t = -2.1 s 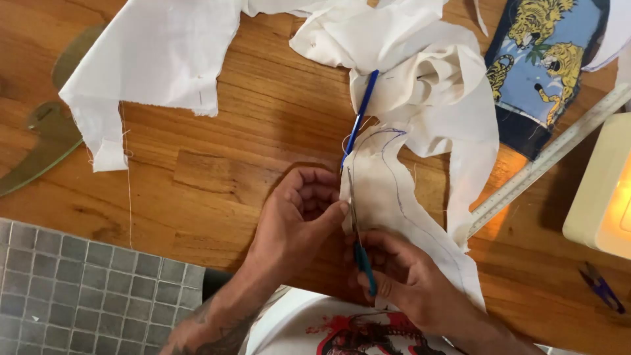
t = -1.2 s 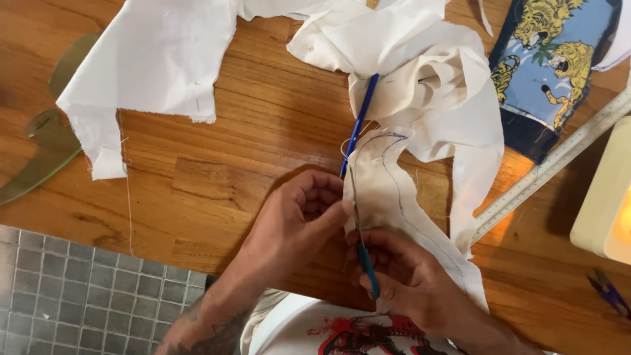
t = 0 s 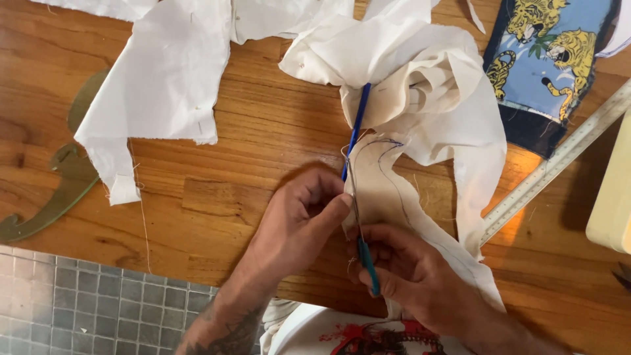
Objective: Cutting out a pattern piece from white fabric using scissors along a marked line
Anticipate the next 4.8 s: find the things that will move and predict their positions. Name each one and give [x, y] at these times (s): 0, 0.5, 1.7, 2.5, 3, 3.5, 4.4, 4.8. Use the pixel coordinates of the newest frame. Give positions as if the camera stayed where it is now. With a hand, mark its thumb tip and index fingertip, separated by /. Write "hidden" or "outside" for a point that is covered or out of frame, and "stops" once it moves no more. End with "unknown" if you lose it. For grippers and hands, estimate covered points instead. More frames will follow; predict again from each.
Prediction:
teal-handled scissors: [360, 237] [363, 240] [365, 247] [364, 249] stops
left hand: [346, 196]/[345, 205] [344, 172]/[344, 165] [354, 209]/[329, 199] [348, 212]/[316, 197] [344, 207]/[311, 196] [346, 211]/[311, 199] [345, 216]/[318, 205] [343, 203]/[341, 217]
right hand: [367, 276]/[356, 238] [365, 280]/[353, 242] [368, 290]/[358, 253] [369, 288]/[358, 253] [368, 292]/[356, 247] stops

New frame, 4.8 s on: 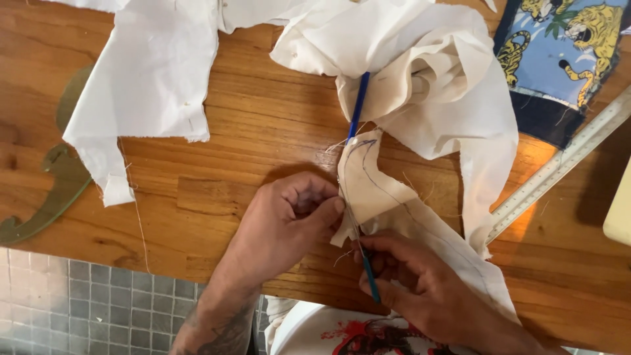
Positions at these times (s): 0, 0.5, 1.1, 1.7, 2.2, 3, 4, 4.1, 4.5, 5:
teal-handled scissors: [360, 246] [361, 245] [362, 244] [363, 244] [366, 243] [369, 243] [368, 245] [365, 247] [371, 263] [460, 266]
white fabric piece with blue marked outline: [404, 214] [403, 211] [404, 211] [402, 211] [406, 214] [406, 211] [403, 215] [403, 215] [403, 223] [407, 241]
left hand: [340, 201]/[338, 216] [343, 204]/[342, 214] [346, 207]/[345, 218] [348, 214]/[344, 208] [348, 210]/[349, 214] [353, 207]/[350, 217] [323, 200]/[325, 183] [315, 196]/[343, 152] [353, 188]/[367, 178] [375, 196]/[386, 104]
right hand: [368, 286]/[355, 244] [373, 282]/[358, 245] [370, 281]/[354, 246] [373, 280]/[359, 245] [376, 277]/[365, 241] [374, 275]/[359, 232] [373, 278]/[369, 254] [374, 281]/[369, 260] [377, 296]/[363, 258] [497, 336]/[442, 266]

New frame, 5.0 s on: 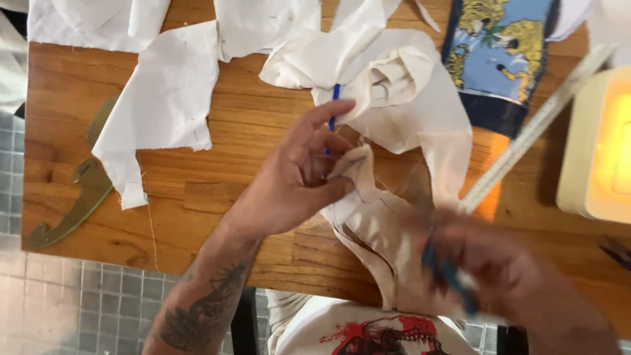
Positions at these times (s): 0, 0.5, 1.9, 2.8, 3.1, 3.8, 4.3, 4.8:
teal-handled scissors: [430, 242] [504, 175] [493, 259] [457, 222] [463, 225] [468, 235] [530, 205] [557, 192]
white fabric piece with blue marked outline: [385, 225] [427, 244] [341, 173] [340, 158] [340, 158] [338, 163] [346, 153] [349, 150]
left hand: [350, 184]/[352, 106] [396, 236]/[385, 236] [496, 223]/[473, 232] [459, 170]/[448, 177] [460, 172]/[449, 180] [462, 186]/[460, 186] [471, 204]/[451, 180] [467, 206]/[461, 190]
right hand: [460, 295]/[418, 247] [492, 253]/[467, 185] [469, 304]/[478, 262] [445, 269]/[448, 218] [459, 274]/[454, 223] [458, 289]/[455, 231] [504, 269]/[515, 201] [558, 264]/[535, 204]

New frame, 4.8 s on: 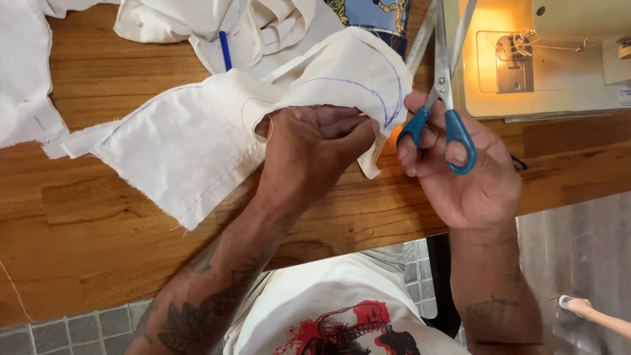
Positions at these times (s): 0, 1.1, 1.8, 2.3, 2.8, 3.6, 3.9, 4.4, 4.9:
teal-handled scissors: [442, 91] [434, 95] [396, 141] [371, 151] [368, 141] [367, 144] [368, 145] [371, 141] [376, 138]
white fabric piece with blue marked outline: [251, 106] [249, 103] [238, 105] [240, 105] [236, 103] [234, 105] [237, 103] [238, 101] [241, 97]
left hand: [375, 127]/[367, 119] [377, 116]/[374, 128] [359, 96]/[346, 103] [357, 91]/[342, 105] [356, 88]/[345, 107] [356, 93]/[338, 103] [360, 96]/[339, 104] [362, 99]/[346, 108] [364, 108]/[359, 122]
right hand: [456, 152]/[428, 110] [449, 153]/[406, 104] [386, 199]/[380, 147] [366, 197]/[357, 148] [361, 192]/[357, 147] [362, 196]/[361, 154] [363, 195]/[361, 157] [366, 191]/[363, 150] [373, 187]/[369, 143]

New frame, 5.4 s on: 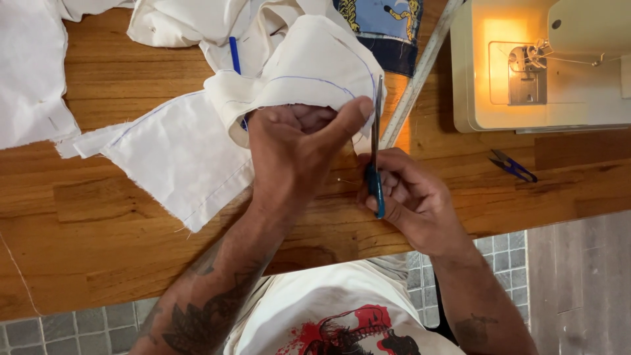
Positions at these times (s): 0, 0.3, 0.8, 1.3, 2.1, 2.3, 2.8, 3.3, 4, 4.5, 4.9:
left hand: [367, 102]/[316, 152] [368, 108]/[340, 148] [365, 99]/[305, 147] [364, 104]/[312, 146] [360, 104]/[299, 147] [361, 109]/[303, 147] [357, 115]/[313, 145] [354, 107]/[298, 142] [354, 114]/[290, 143] [351, 116]/[288, 144] [351, 109]/[301, 149]
right hand: [370, 202]/[369, 162] [368, 201]/[362, 156] [366, 200]/[363, 158] [366, 196]/[365, 151] [365, 196]/[362, 152] [370, 198]/[366, 160] [377, 199]/[370, 160] [379, 199]/[374, 157] [386, 192]/[375, 149] [385, 191]/[375, 149] [382, 189]/[371, 150]

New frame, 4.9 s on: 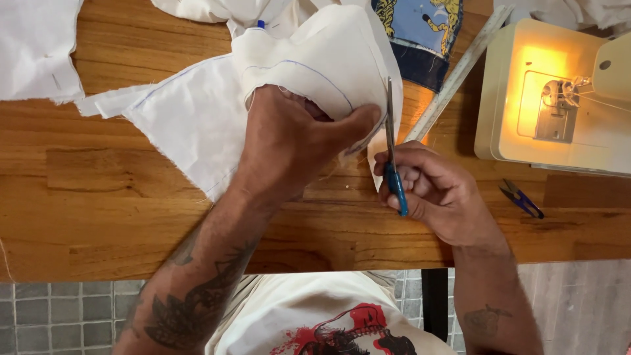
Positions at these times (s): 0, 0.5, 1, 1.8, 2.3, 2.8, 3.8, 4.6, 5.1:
teal-handled scissors: [390, 153] [387, 153] [385, 152] [387, 153] [387, 151] [386, 149] [390, 142] [439, 85] [479, 40]
white fabric piece with blue marked outline: [258, 83] [259, 84] [261, 84] [262, 84] [263, 85] [265, 85] [268, 86] [284, 74] [294, 62]
left hand: [375, 117]/[318, 151] [375, 117]/[300, 134] [373, 120]/[301, 136] [375, 124]/[304, 135] [372, 127]/[312, 138] [374, 129]/[312, 138] [374, 133]/[321, 148] [369, 110]/[303, 132] [361, 96]/[372, 56]
right hand: [391, 203]/[386, 161] [389, 204]/[384, 161] [385, 203]/[382, 161] [388, 206]/[381, 170] [390, 206]/[385, 161] [384, 200]/[381, 161] [383, 195]/[382, 152] outside [487, 39]/[454, 44]

